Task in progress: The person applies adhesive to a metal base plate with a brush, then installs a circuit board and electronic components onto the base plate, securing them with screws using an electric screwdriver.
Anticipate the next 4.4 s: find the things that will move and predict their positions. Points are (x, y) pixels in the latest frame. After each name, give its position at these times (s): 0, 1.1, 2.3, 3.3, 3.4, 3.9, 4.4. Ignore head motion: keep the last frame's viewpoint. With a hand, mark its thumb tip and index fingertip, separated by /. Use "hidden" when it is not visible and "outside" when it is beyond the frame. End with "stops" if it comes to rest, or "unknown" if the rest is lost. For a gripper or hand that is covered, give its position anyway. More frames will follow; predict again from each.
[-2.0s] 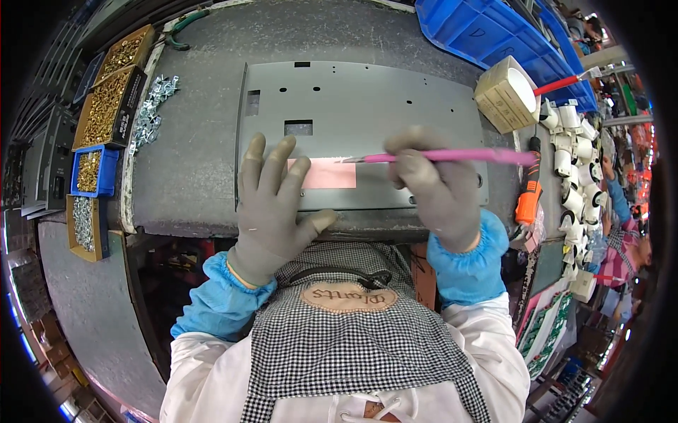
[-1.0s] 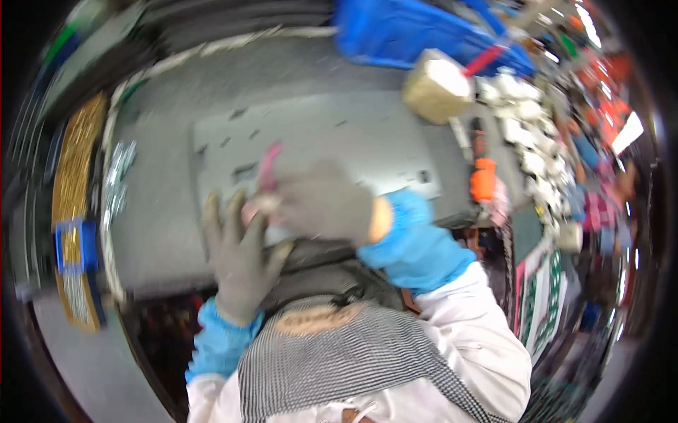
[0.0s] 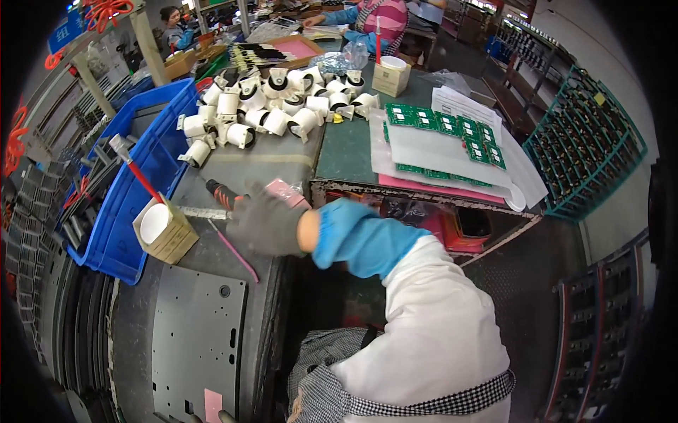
circuit board with red component: hidden hidden (178, 390) (215, 410) stops
left hand: (225, 412)/(190, 414) (237, 387)/(192, 384) (208, 409)/(152, 394) outside/(195, 409) outside/(196, 410) outside/(195, 411) outside/(186, 415)
right hand: (254, 240)/(241, 229) (362, 116)/(346, 66) (171, 367)/(149, 347) (240, 405)/(200, 394) (240, 405)/(201, 394) (237, 409)/(202, 393) (205, 306)/(181, 292)

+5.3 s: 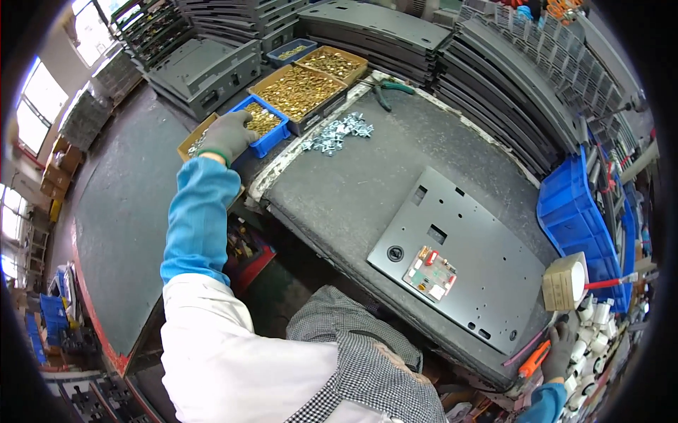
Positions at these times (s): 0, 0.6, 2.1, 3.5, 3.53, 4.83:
orange and black electric screwdriver: (540, 351) (601, 389) (567, 353) (556, 308) (554, 305) (530, 301)
left hand: (254, 132)/(245, 116) (242, 121)/(238, 114) (352, 204)/(363, 200) (407, 292)/(446, 223) (406, 293)/(448, 228) (405, 292)/(443, 243)
right hand: (551, 345)/(554, 330) (591, 368)/(606, 363) (583, 391)/(610, 324) (532, 291)/(581, 262) (527, 290)/(579, 261) (473, 288)/(552, 244)

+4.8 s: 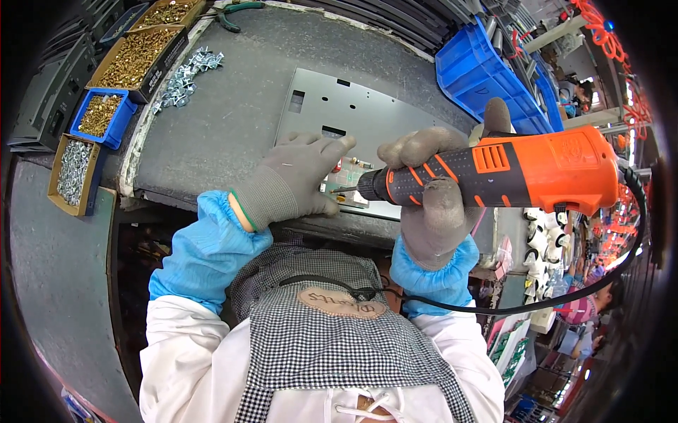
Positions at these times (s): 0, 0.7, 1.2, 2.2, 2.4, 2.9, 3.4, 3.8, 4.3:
orange and black electric screwdriver: (493, 172) (476, 146) (518, 173) (540, 194) (539, 207) (539, 207) (535, 197) (531, 175) (563, 233)
left hand: (329, 209)/(349, 141) (331, 206)/(348, 143) (338, 206)/(351, 146) (194, 91)/(194, 83) (197, 88)/(196, 82) (200, 85)/(202, 74) (274, 122)/(282, 93) (289, 105)/(293, 88) (225, 94)/(228, 82)
right hand: (414, 177)/(490, 104) (385, 177)/(445, 78) (472, 186)/(459, 134) (540, 198)/(521, 162) (536, 210)/(514, 179) (546, 211)/(555, 157) (546, 200)/(543, 151) (534, 177)/(519, 142) (550, 229)/(547, 206)

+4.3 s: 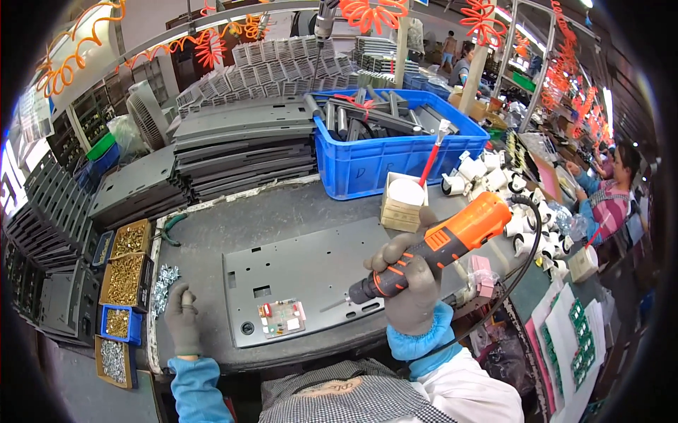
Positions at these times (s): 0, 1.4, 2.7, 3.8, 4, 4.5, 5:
orange and black electric screwdriver: (436, 250) (347, 266) (256, 249) (244, 247) (247, 239) (392, 236) (464, 278)
small silver metal clip: hidden (286, 328) (284, 313) hidden hidden hidden hidden
left hand: (190, 295)/(188, 286) (288, 335)/(284, 309) (281, 316)/(281, 306) (282, 318)/(281, 311) (282, 319)/(282, 311) (275, 318)/(276, 308) (219, 314)/(212, 300)
right hand: (410, 264)/(400, 247) (377, 252)/(372, 208) (257, 270)/(261, 210) (243, 281)/(245, 231) (242, 280)/(239, 247) (317, 298)/(315, 226) (464, 269)/(453, 260)

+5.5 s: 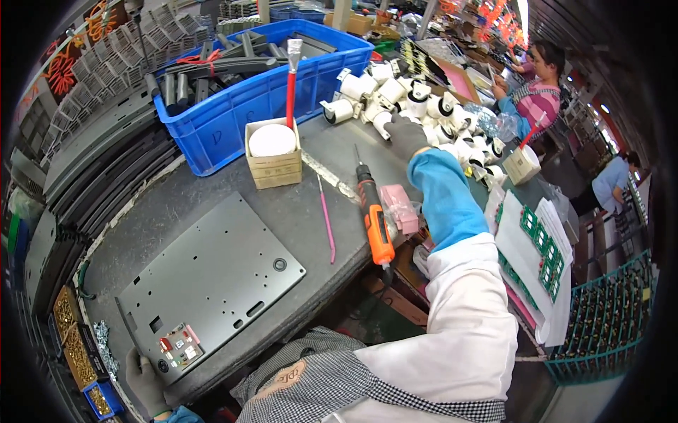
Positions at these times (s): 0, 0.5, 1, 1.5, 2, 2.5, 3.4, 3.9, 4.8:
orange and black electric screwdriver: (374, 216) (374, 216) (374, 216) (374, 216) (352, 228) (375, 181) (388, 218) (418, 196) (375, 212)
white cylindrical capacitor with bracket: (386, 124) (361, 159) (248, 302) (207, 302) (212, 302) (217, 299) (245, 289) (246, 287) (250, 293)
left hand: (139, 359)/(133, 347) (231, 308)/(206, 274) (246, 332)/(225, 282) (220, 314)/(182, 289) (222, 325)/(199, 282) (228, 318)/(203, 279) (255, 310)/(229, 265) (257, 308)/(220, 261) (257, 317)/(233, 277)
right hand: (396, 136)/(388, 128) (376, 133)/(369, 129) (245, 261)/(240, 265) (382, 177)/(367, 164) (371, 203)/(349, 202) (384, 168)/(366, 141) (380, 228)/(376, 196) (419, 195)/(416, 165) (418, 205)/(383, 144)

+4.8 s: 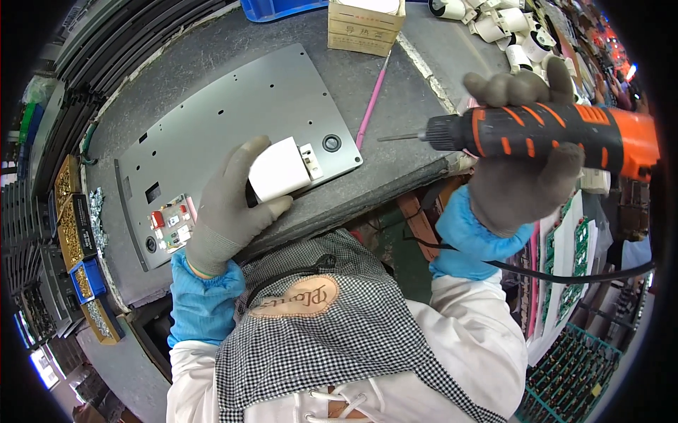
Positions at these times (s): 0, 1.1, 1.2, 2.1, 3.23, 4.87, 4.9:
orange and black electric screwdriver: (551, 133) (342, 6) (347, 26) (228, 47) (405, 37) (259, 14) (255, 5)
white cylindrical capacitor with bracket: (281, 169) (268, 170) (273, 169) (290, 157) (290, 157) (269, 165) (270, 164)
left hand: (280, 202)/(264, 143) (275, 205)/(237, 133) (272, 206)/(225, 135) (128, 243)/(90, 220) (58, 233)/(60, 228) (251, 201)/(247, 162) (252, 200)/(246, 162)
right hand: (577, 159)/(539, 57) (414, 42)/outside (422, 43)/(463, 1) (374, 33)/(376, 24) (549, 58)/outside (316, 53)/(334, 44) (311, 55)/(330, 46)

